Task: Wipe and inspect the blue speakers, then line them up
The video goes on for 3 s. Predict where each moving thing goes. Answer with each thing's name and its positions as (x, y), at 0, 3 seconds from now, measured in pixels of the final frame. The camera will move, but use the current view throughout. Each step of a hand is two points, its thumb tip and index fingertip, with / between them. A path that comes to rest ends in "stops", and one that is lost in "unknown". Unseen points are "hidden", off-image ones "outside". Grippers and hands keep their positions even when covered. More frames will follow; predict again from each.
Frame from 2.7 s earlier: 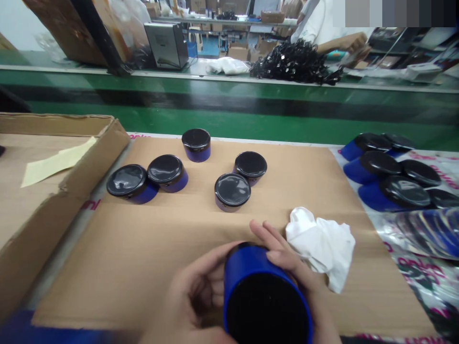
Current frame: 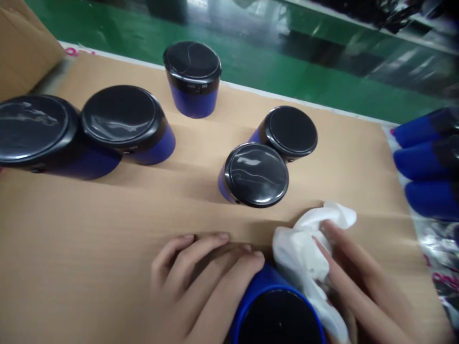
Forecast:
blue speaker with black cap: (276, 311) (268, 336)
white wiping cloth: (310, 263) (375, 246)
left hand: (246, 335)/(254, 257) (249, 329)/(259, 268)
right hand: (309, 288)/(308, 253) (282, 335)/(279, 273)

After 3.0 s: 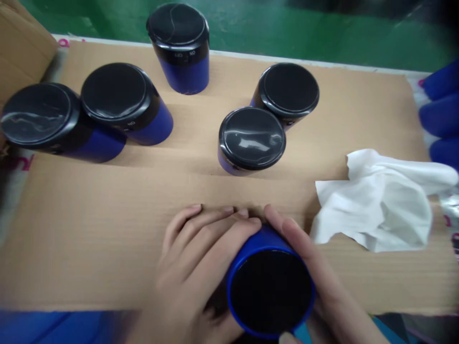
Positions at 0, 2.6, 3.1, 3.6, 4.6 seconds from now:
blue speaker with black cap: (270, 282) outside stops
blue speaker with black cap: (180, 48) hidden hidden (247, 293) (242, 277)

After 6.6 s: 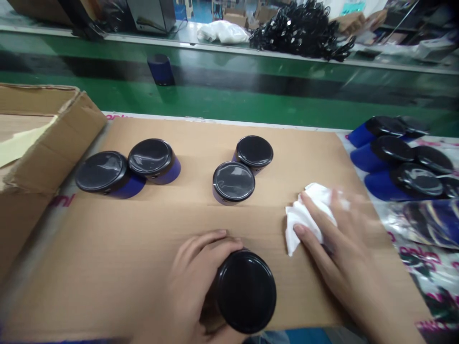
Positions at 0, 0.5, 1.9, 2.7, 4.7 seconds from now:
blue speaker with black cap: (244, 290) (237, 287) (275, 314) (258, 300) (262, 305)
white wiping cloth: (310, 215) (277, 282) (367, 259) stops
left hand: (243, 309)/(242, 247) (229, 296)/(239, 247) outside/(262, 264) (223, 297)/(253, 254) (223, 301)/(261, 264)
right hand: (307, 230)/(313, 198) (296, 285)/(272, 257) (302, 280)/(260, 229) (277, 292)/(260, 232) (275, 297)/(238, 283)

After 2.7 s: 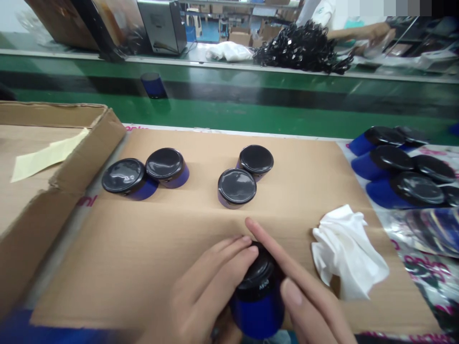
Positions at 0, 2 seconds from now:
left hand: (226, 292)/(254, 252) (226, 296)/(260, 260)
right hand: (273, 283)/(259, 230) (273, 289)/(239, 272)

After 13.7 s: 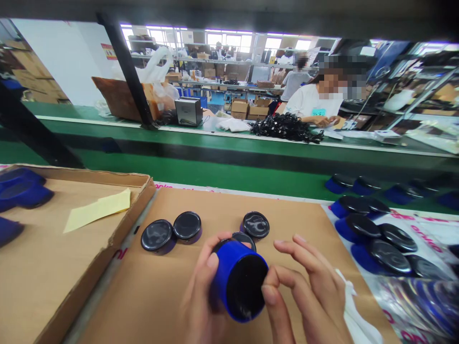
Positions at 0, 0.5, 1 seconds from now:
left hand: (215, 246)/(227, 238) (206, 238)/(224, 233) (214, 240)/(227, 237)

